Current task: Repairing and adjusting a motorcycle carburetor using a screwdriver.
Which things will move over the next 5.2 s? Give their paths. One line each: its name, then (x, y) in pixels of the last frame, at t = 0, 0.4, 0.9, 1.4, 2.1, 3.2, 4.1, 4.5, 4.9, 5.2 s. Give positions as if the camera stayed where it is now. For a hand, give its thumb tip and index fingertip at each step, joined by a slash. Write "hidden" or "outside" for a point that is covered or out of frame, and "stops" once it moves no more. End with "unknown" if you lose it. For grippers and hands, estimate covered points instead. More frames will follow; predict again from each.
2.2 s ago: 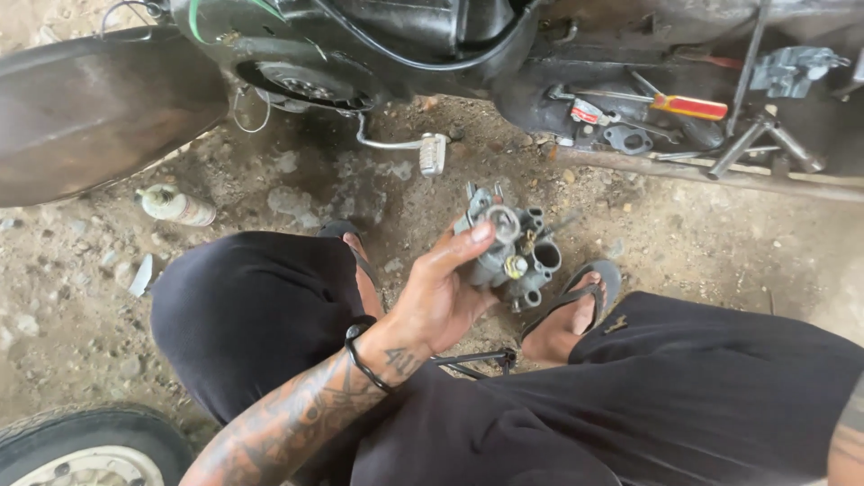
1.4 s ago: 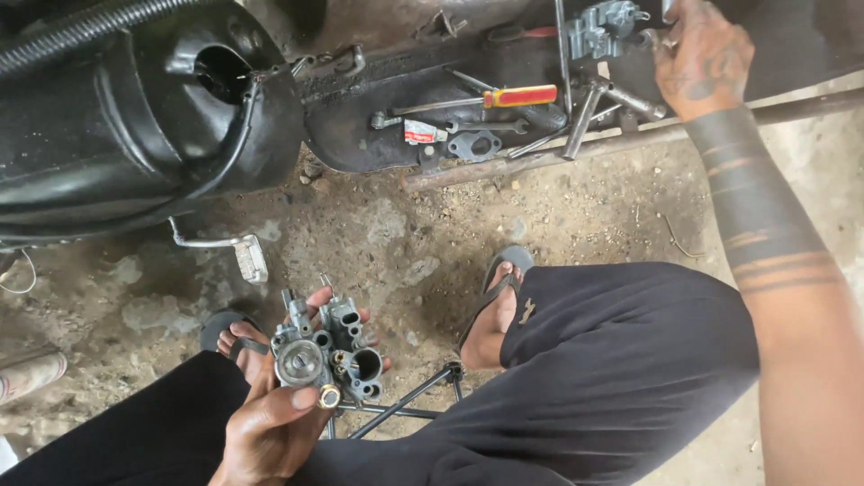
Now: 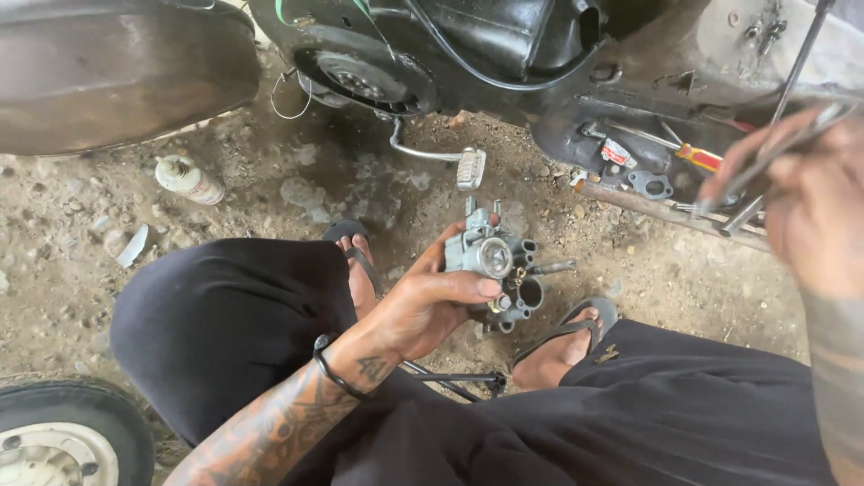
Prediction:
grey metal carburetor: (495, 270) (525, 280) (529, 272) (516, 249) (510, 237) (538, 259) (533, 275) (514, 249) (507, 244) (508, 240)
small open-end wrench: (763, 159) (621, 334) (590, 325) (586, 312) (576, 309) (606, 313) (588, 325) (583, 312) (578, 308) (581, 303)
left hand: (493, 288)/(494, 223) (525, 269)/(524, 223) (539, 273)/(525, 229) (546, 264)/(510, 190) (563, 275)/(476, 173) (554, 255)/(543, 215) (557, 260)/(535, 240) (552, 262)/(503, 200) (562, 276)/(473, 184) (558, 268)/(482, 182)
right hand: (753, 167)/(746, 170) (608, 349)/(606, 317) (584, 341)/(587, 322) (588, 331)/(584, 311) (566, 320)/(573, 319) (616, 330)/(603, 300) (592, 335)/(587, 320) (585, 332)/(585, 312) (576, 328)/(582, 319) (581, 324)/(586, 313)

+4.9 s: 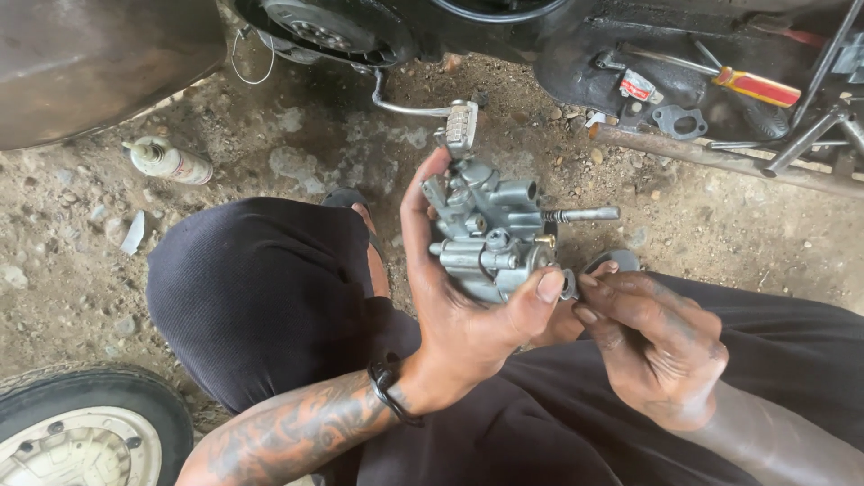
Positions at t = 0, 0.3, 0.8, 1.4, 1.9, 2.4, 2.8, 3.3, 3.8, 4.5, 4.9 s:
grey metal carburetor: (490, 232) (493, 224) (535, 247) (532, 251) (537, 259) (512, 236) (507, 229) (519, 223) (523, 233) (548, 268) (526, 247)
small open-end wrench: (586, 290) (588, 286) (611, 312) (602, 301) (597, 303) (595, 297) (596, 286) (623, 290) (594, 296) (606, 318) (596, 302)
left hand: (555, 275)/(449, 155) (551, 261)/(461, 151) (563, 251)/(531, 189) (558, 234)/(538, 214) (554, 229)/(538, 221) (545, 247)/(493, 180) (585, 283)/(438, 161) (553, 244)/(505, 151) (550, 241)/(515, 167) (564, 247)/(553, 228) (547, 239)/(524, 202)
right hand: (585, 310)/(591, 300) (590, 307)/(595, 295) (620, 321)/(618, 299) (613, 307)/(603, 289) (608, 313)/(601, 295) (596, 314)/(600, 299) (585, 296)/(591, 289) (622, 306)/(622, 280) (602, 310)/(590, 287) (619, 315)/(599, 297) (614, 317)/(603, 295)

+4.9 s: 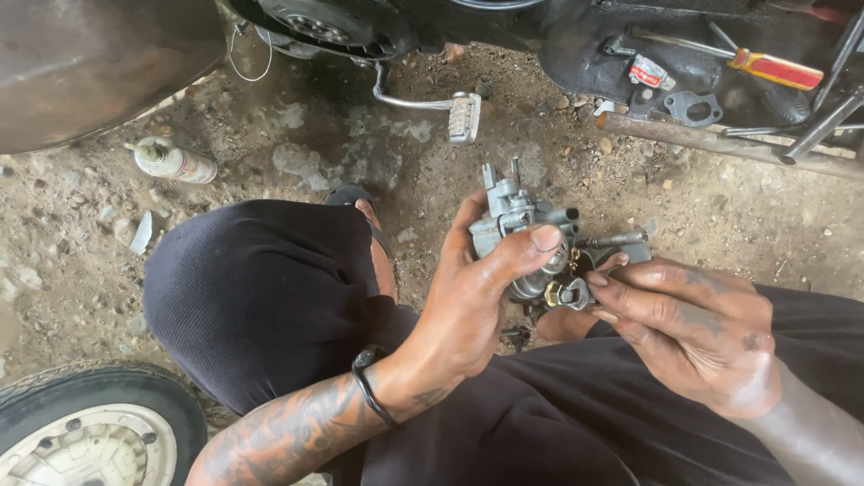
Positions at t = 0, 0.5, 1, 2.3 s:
grey metal carburetor: (525, 243) (504, 230) (495, 231) (489, 199)
left hand: (546, 235)/(524, 196) (544, 255)/(482, 162) (562, 280)/(442, 154) (555, 245)/(435, 124)
right hand: (618, 313)/(606, 291) (602, 312)/(598, 289) (587, 307)/(596, 285) (604, 320)/(615, 276)

